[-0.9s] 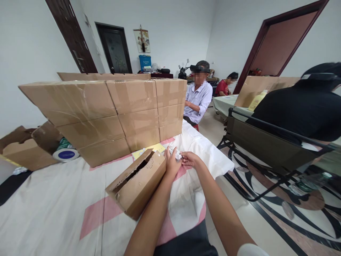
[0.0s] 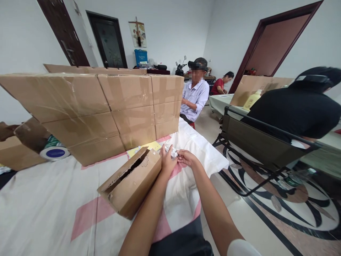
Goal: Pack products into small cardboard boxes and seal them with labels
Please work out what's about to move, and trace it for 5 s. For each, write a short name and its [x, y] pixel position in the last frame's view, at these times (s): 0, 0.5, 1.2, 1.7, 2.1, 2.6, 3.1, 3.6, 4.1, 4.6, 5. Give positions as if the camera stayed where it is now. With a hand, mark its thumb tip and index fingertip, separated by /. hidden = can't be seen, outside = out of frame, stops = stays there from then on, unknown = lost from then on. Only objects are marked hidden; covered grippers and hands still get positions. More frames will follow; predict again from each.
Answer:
small cardboard box: [131, 181] [131, 181] [131, 181] [131, 181] [131, 181] [130, 183] [111, 193] stops
strip of clear tape: hidden hidden hidden hidden hidden [109, 183] [64, 206] [64, 207] [74, 198] [77, 197] [78, 198]
left hand: [175, 156]/[172, 146] [175, 157]/[172, 146] [175, 155]/[173, 147] [177, 154]/[178, 154] [183, 159]/[184, 159] [99, 181]/[107, 176] [43, 203]/[47, 203] [58, 202]/[55, 208] [76, 199]/[70, 203] [83, 196]/[76, 198] [86, 193]/[81, 195]
right hand: [176, 152]/[180, 153] [181, 149]/[185, 155] [180, 153]/[181, 155] [177, 157]/[178, 157] [176, 157]/[178, 156] [138, 166]/[127, 158] [113, 194]/[101, 183] [111, 191]/[98, 190] stops

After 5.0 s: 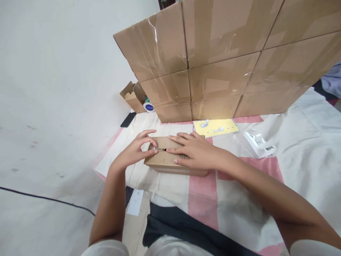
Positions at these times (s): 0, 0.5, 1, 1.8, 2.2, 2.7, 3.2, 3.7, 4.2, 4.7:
left hand: [157, 150]/[156, 150] [149, 152]/[147, 153] [156, 152]/[154, 149] [156, 144]/[155, 135] [155, 151]/[156, 131] [152, 129]/[158, 127] [154, 130]/[159, 130] [157, 130]/[161, 131] stops
right hand: [174, 161]/[167, 152] [174, 161]/[167, 152] [174, 161]/[167, 152] [174, 161]/[167, 152] [175, 156]/[168, 152] [217, 124]/[209, 122] [210, 123]/[208, 124] [208, 125]/[206, 124] [209, 123]/[207, 124] [210, 122]/[209, 121]

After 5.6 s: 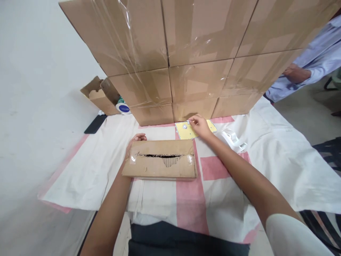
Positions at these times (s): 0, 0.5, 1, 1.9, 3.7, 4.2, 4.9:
small blue-bordered white label: [190, 122] [190, 120] [192, 119] [189, 121] [201, 121] [198, 123] [201, 119]
right hand: [190, 122]/[188, 122] [189, 121]/[188, 122] [191, 119]/[191, 121] [189, 121]/[186, 122] [197, 125]/[193, 125] [199, 123]/[194, 121] [203, 118]/[197, 120]

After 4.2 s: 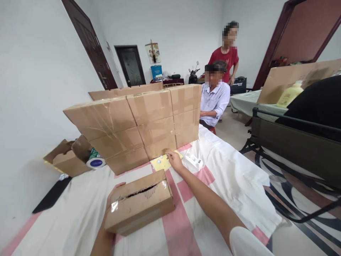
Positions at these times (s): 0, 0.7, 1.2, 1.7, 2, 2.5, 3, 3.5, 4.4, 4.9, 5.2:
small blue-bordered white label: [167, 155] [167, 151] [185, 164] [190, 164] [192, 166] [194, 168] [193, 168] [193, 169] [194, 171] stops
right hand: [168, 154]/[164, 154] [168, 150]/[165, 152] [188, 165]/[180, 159] [193, 165]/[187, 154] [195, 167]/[189, 158] [194, 165]/[192, 173] [193, 165]/[193, 174] [192, 168]/[193, 175] [192, 170]/[196, 176] [193, 172]/[197, 178] [194, 172]/[198, 179]

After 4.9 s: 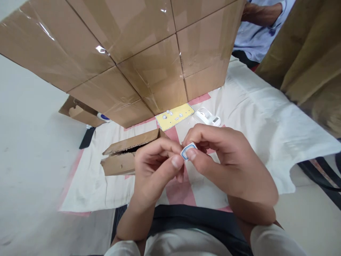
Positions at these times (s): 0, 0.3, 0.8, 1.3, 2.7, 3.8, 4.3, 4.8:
small cardboard box: [127, 154] [127, 154] [127, 154] [127, 154] [127, 154] [127, 154] [142, 151] [142, 151]
small blue-bordered white label: [188, 151] [189, 151] [189, 154] [184, 159] [168, 130] [173, 136] [172, 137] [169, 139]
left hand: [176, 156]/[183, 160] [177, 156]/[185, 161] [178, 158]/[183, 161] [176, 156]/[181, 162] [103, 162]/[102, 157] [105, 167]/[106, 165] [106, 171]/[110, 163] [102, 177]/[114, 170]
right hand: [184, 151]/[189, 163] [185, 151]/[190, 163] [187, 153]/[181, 151] [184, 158]/[180, 163] [169, 131]/[174, 136] [171, 140]/[174, 141] [172, 140]/[173, 142] [170, 141]/[171, 145]

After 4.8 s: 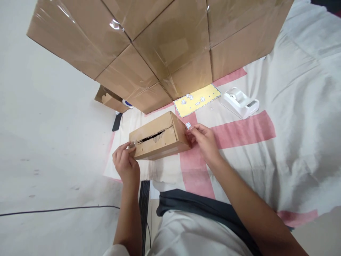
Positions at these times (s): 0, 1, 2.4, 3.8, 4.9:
strip of clear tape: [132, 145] [135, 144] [135, 143] [135, 142] [133, 137]
small blue-bordered white label: [188, 126] [184, 133] [182, 129] [180, 126] [181, 141]
left hand: [127, 157]/[136, 152] [127, 157]/[134, 153] [128, 156]/[134, 155] [128, 156]/[132, 155] [128, 148]/[131, 147]
right hand: [189, 128]/[190, 133] [183, 132]/[189, 141] [188, 135]/[182, 134] [188, 136]/[179, 125] [185, 151]/[180, 152]

